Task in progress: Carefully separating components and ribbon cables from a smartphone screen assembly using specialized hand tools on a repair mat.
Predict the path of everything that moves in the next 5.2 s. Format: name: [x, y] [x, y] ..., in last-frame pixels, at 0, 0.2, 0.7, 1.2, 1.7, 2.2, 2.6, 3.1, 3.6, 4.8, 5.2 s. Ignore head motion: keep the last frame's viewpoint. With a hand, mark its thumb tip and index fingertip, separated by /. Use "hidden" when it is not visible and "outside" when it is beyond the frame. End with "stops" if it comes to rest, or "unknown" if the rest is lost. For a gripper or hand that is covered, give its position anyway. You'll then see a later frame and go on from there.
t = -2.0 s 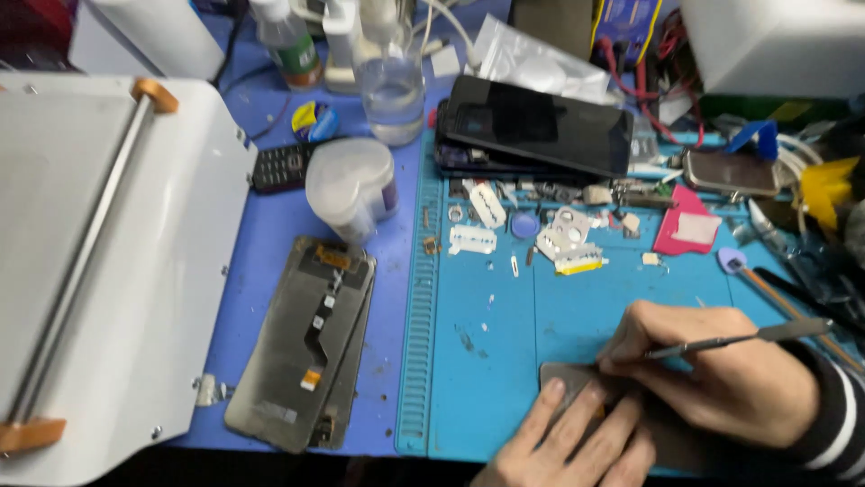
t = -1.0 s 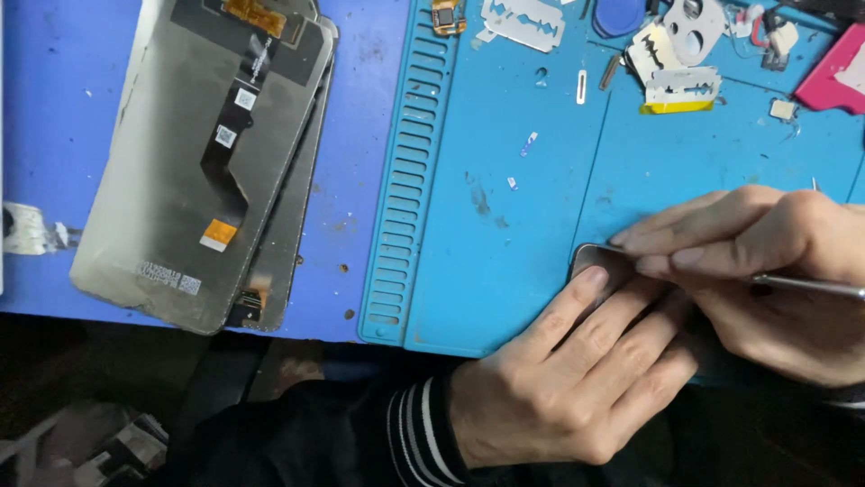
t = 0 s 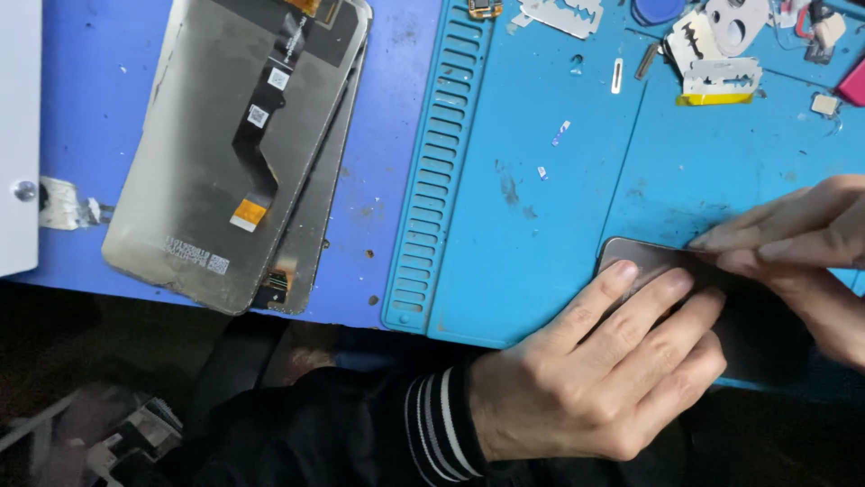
thin metal scalpel tool: [841, 264] [800, 269] [789, 267] [790, 261] [834, 269] [828, 266] [799, 261] [847, 268] hidden [825, 265] [824, 261]
left hand: [714, 369]/[704, 341] [716, 371]/[713, 333] [719, 375]/[720, 338] [721, 374]/[716, 345] [724, 374]/[725, 339] [728, 373]/[731, 334] [722, 371]/[729, 334] [727, 377]/[725, 344] [730, 368]/[710, 354] [721, 380]/[723, 348] [722, 381]/[713, 350]
right hand: [727, 252]/[718, 267] [703, 251]/[700, 270] [685, 239]/[690, 272] [690, 237]/[698, 268] [717, 251]/[719, 259] [713, 252]/[710, 267] [693, 248]/[720, 268] [711, 253]/[704, 278] [816, 218]/[765, 214] [706, 237]/[695, 263] [716, 252]/[718, 274]

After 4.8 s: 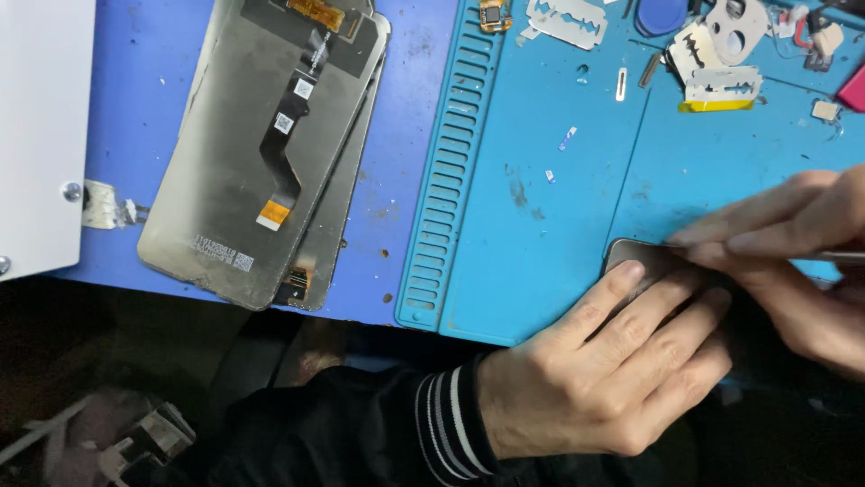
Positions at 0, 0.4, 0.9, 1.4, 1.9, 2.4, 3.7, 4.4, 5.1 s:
thin metal scalpel tool: [819, 256] [818, 252] [819, 251] [858, 257] [861, 259] hidden hidden hidden [831, 260]
right hand: [702, 232]/[692, 257] [713, 246]/[716, 268] [708, 242]/[710, 267] [734, 232]/[711, 249] [703, 272]/[681, 263] [737, 232]/[725, 247] [731, 250]/[712, 257] [743, 244]/[716, 245] [719, 238]/[703, 253]

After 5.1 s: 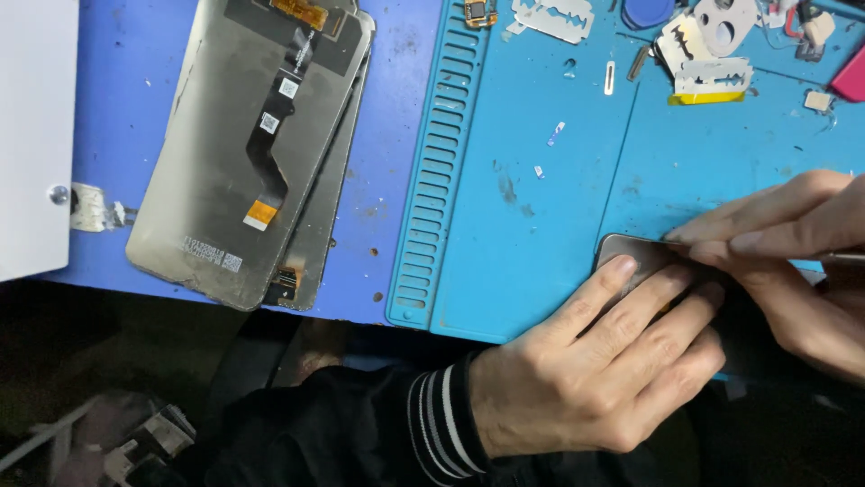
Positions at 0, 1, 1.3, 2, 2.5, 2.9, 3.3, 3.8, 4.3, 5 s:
thin metal scalpel tool: [827, 257] [851, 251] [850, 253] [841, 251] [850, 254] [837, 251] [842, 241] [852, 238] [835, 242] [789, 251]
right hand: [715, 235]/[698, 251] [733, 236]/[716, 245] [723, 233]/[705, 244] [720, 230]/[709, 244] [723, 231]/[708, 245] [715, 232]/[698, 242] [711, 226]/[710, 258] [722, 234]/[714, 252] [713, 231]/[718, 237] [688, 230]/[708, 245]

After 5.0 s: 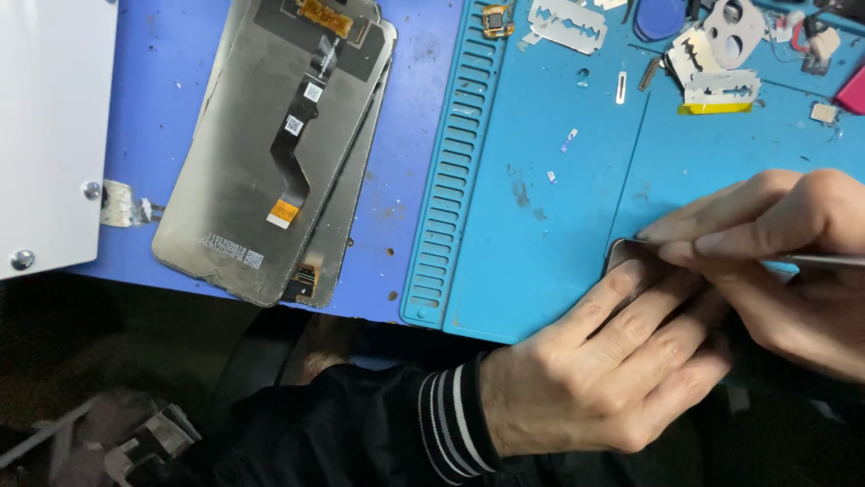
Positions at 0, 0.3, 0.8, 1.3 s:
thin metal scalpel tool: [792, 258] [787, 251] [772, 246] [771, 246]
right hand: [692, 236]/[712, 251] [678, 225]/[673, 254] [671, 226]/[666, 261] [670, 231]/[665, 263]

